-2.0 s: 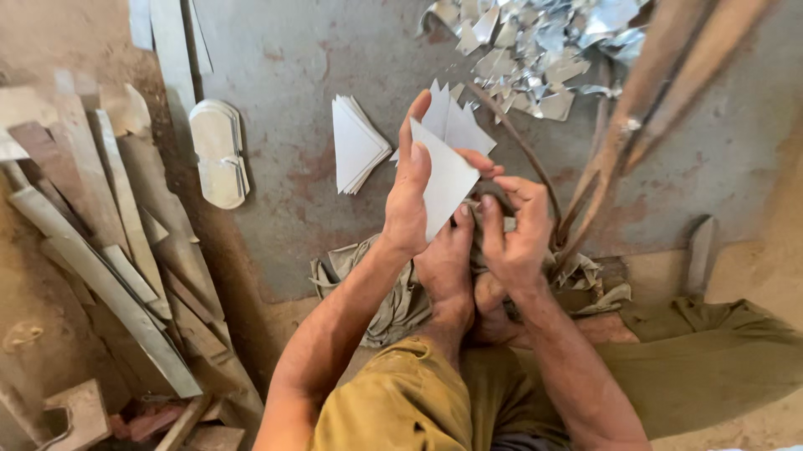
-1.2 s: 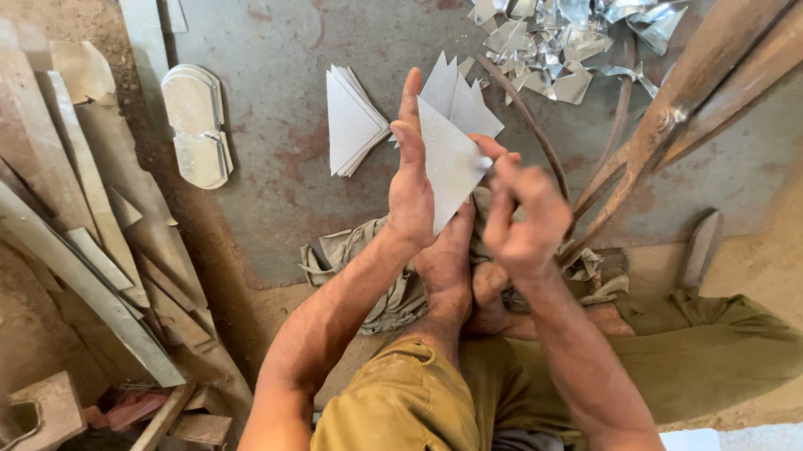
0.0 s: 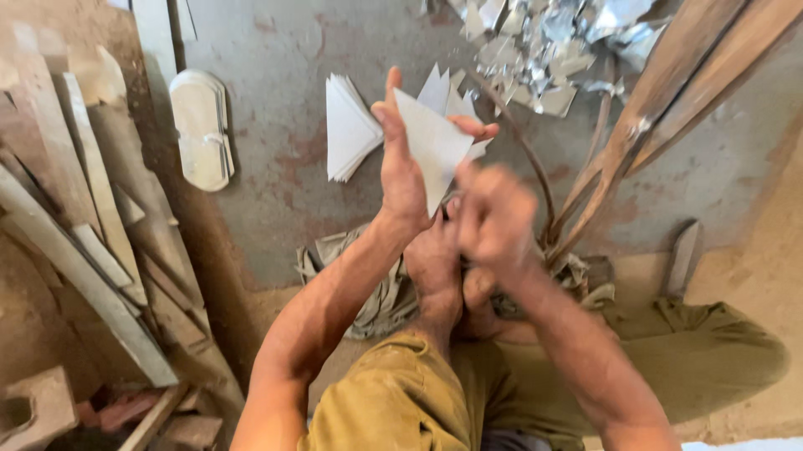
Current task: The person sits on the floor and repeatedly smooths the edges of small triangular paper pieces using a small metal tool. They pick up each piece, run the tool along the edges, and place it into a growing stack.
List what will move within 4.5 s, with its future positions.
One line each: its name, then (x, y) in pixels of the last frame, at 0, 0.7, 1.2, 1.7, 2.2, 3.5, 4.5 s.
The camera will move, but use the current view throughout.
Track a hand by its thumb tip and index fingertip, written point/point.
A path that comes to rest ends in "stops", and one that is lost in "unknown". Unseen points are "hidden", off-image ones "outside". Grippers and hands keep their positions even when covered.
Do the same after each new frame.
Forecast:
small dark smoothing tool: hidden (513, 188) (480, 165) (488, 174) (449, 193) hidden (529, 237)
pale triangular piece: (434, 147) (449, 197) (442, 176) (428, 175) (424, 175) (433, 168) (440, 144)
left hand: (372, 112)/(394, 72) (462, 188)/(468, 150) (415, 200)/(452, 119) (364, 145)/(423, 160) (357, 164)/(415, 118) (351, 153)/(424, 90) (395, 165)/(430, 147)
right hand: (470, 189)/(464, 169) (499, 201)/(504, 187) (475, 172)/(473, 165) (480, 180)/(499, 158) (466, 188)/(470, 183) (449, 194)/(448, 189) (526, 231)/(544, 217)

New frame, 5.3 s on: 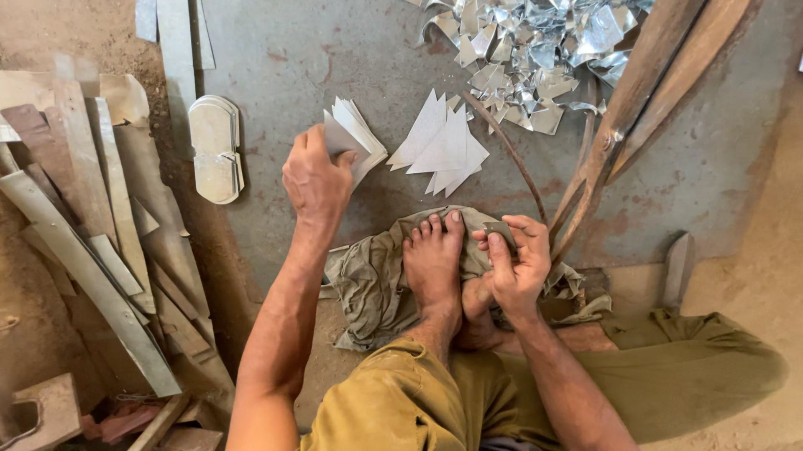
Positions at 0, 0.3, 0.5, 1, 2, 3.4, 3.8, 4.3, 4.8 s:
small dark smoothing tool: (501, 234) (486, 215) (479, 198) (447, 189) (468, 164) (510, 170) (467, 262) hidden hidden
pale triangular piece: (343, 140) (402, 182) (420, 182) (419, 172) (425, 158) (421, 165) (424, 274) (424, 303) (429, 307)
left hand: (356, 151)/(327, 132) (399, 161)/(400, 115) (419, 154)/(428, 100) (370, 133)/(413, 93) (366, 113)/(391, 77) (427, 131)/(433, 114) (438, 274)/(438, 231) (424, 280)/(436, 262) (428, 281)/(440, 264)
right hand: (495, 236)/(507, 218) (475, 217)/(492, 196) (466, 200)/(482, 182) (456, 202)/(465, 187) (468, 168)/(471, 158) (508, 173)/(518, 157) (464, 266)/(470, 252) (453, 296)/(449, 291) (453, 292)/(449, 286)

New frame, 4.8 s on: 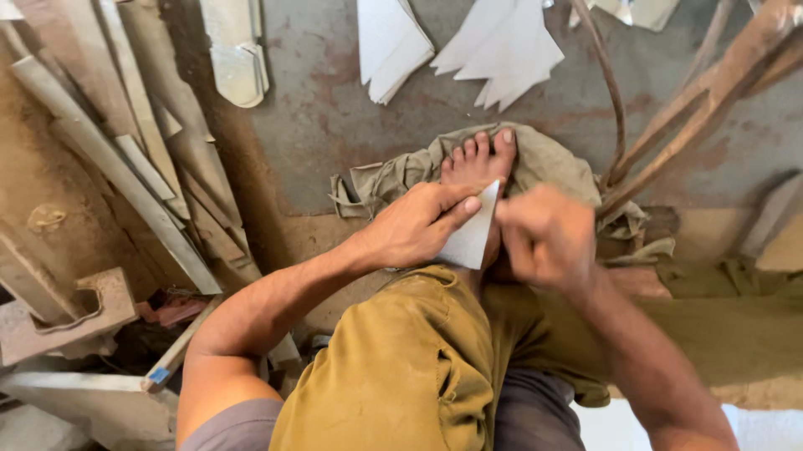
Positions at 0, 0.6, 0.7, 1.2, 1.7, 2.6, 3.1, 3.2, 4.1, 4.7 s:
small dark smoothing tool: hidden hidden hidden (491, 252) (513, 234) (545, 208) (541, 202) (529, 202) hidden hidden
pale triangular piece: (472, 233) (462, 221) (458, 216) (465, 233) (465, 234) (520, 44) stops
pale triangular piece: (381, 31) (381, 31) (381, 31) (381, 31) (381, 31) (375, 6) (417, 80) (447, 120) (468, 148) (468, 152)
left hand: (473, 204)/(489, 186) (466, 195)/(484, 176) (463, 194)/(486, 164) (469, 207)/(489, 172) (468, 206)/(482, 190) (411, 1)/outside (432, 51)/outside (451, 97)/(467, 39) (416, 105)/(444, 53) (412, 99)/(448, 60)
right hand: (501, 219)/(499, 212) (494, 246)/(481, 241) (492, 246)/(483, 237) (505, 247)/(505, 243) (492, 280)/(483, 270) (541, 212)/(553, 195) (534, 209)/(550, 191) (520, 208)/(539, 187) (511, 168)/(511, 165) (473, 221)/(476, 216)

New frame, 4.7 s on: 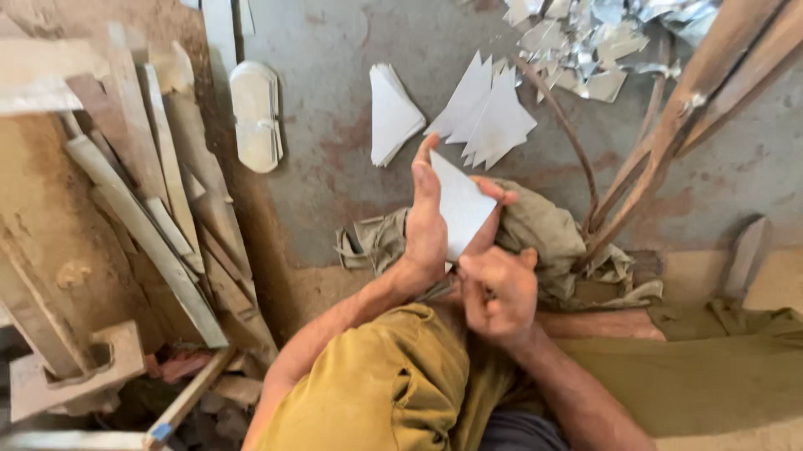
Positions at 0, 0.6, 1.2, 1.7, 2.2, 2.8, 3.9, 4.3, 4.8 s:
small dark smoothing tool: hidden (528, 257) hidden hidden hidden hidden (525, 234) (468, 242) (511, 193)
pale triangular piece: (462, 207) (475, 222) (457, 285) (446, 269) (449, 285) (445, 286) (499, 127) stops
pale triangular piece: (391, 115) (391, 115) (391, 115) (391, 115) (391, 115) (391, 115) (435, 164) (471, 183) (469, 192)
left hand: (412, 165)/(442, 131) (481, 217)/(487, 163) (467, 259)/(484, 231) (450, 244)/(469, 213) (454, 259)/(474, 234) (450, 254)/(465, 237) (431, 124)/(438, 81) (433, 148)/(458, 100) (413, 153)/(422, 103)
right hand: (470, 268)/(472, 263) (521, 257)/(526, 246) (487, 290)/(480, 289) (479, 290)/(471, 282) (478, 286)/(466, 282) (476, 271)/(472, 262) (518, 237)/(535, 218) (490, 230)/(496, 224) (507, 203)/(515, 189)

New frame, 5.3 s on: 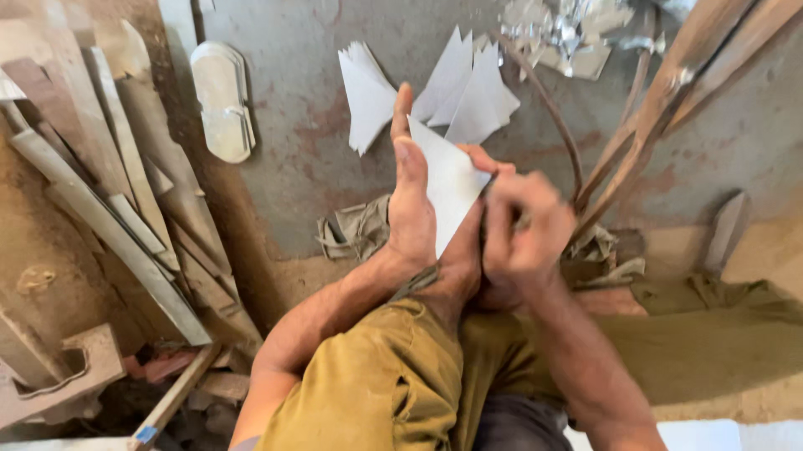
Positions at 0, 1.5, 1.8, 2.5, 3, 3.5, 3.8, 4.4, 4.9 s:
small dark smoothing tool: (492, 184) hidden hidden hidden (533, 238) (521, 204) (505, 184) (459, 216) (465, 205)
pale triangular piece: (450, 179) (439, 270) (439, 270) (429, 263) (460, 86) stops
pale triangular piece: (365, 100) (365, 100) (365, 100) (365, 100) (365, 100) (379, 103) (447, 163) (454, 158) (453, 156)
left hand: (389, 141)/(405, 87) (444, 249)/(461, 223) (446, 246)/(463, 222) (445, 232)/(462, 211) (468, 71)/(457, 12) (395, 76)/(365, 47) (436, 131)/(442, 67) (402, 121)/(417, 71) (399, 111)/(409, 60)
right hand: (482, 209)/(485, 201) (476, 271)/(470, 272) (476, 272)/(467, 273) (471, 278)/(459, 278) (522, 233)/(528, 224) (510, 203)/(522, 184) (500, 192)/(517, 171) (481, 204)/(483, 200) (482, 198)/(483, 193)

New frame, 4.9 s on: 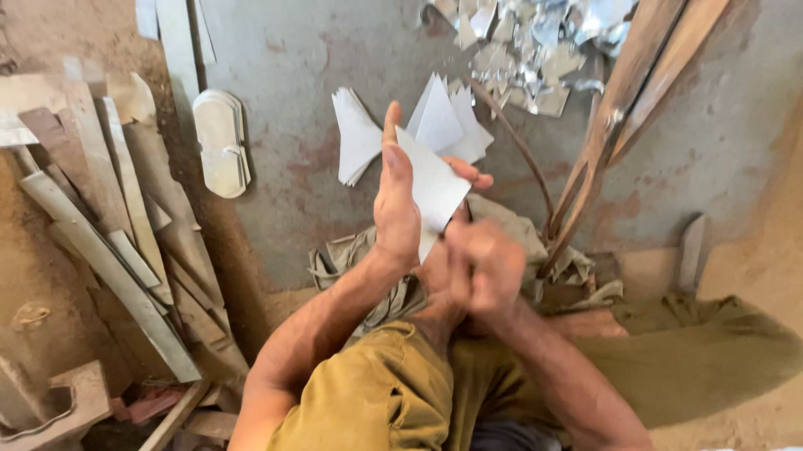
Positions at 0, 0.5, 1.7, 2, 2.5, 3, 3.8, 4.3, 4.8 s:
small dark smoothing tool: (447, 232) (475, 185) hidden hidden hidden hidden (507, 259) (482, 224) (478, 223)
pale triangular piece: (434, 188) (435, 193) (426, 294) (421, 297) (420, 300) (424, 298) (437, 126) stops
left hand: (384, 150)/(392, 105) (381, 148)/(395, 107) (431, 275)/(445, 255) (425, 274)/(439, 261) (424, 272)/(437, 261) (428, 270)/(440, 256) (383, 126)/(329, 66) (378, 130)/(331, 72) (361, 116)/(354, 83)
right hand: (463, 225)/(463, 221) (469, 198)/(471, 196) (452, 306)/(443, 298) (453, 299)/(445, 299) (455, 281)/(451, 279) (459, 282)/(451, 278) (500, 262)/(510, 246) (477, 228)/(485, 210) (470, 225)/(477, 205)

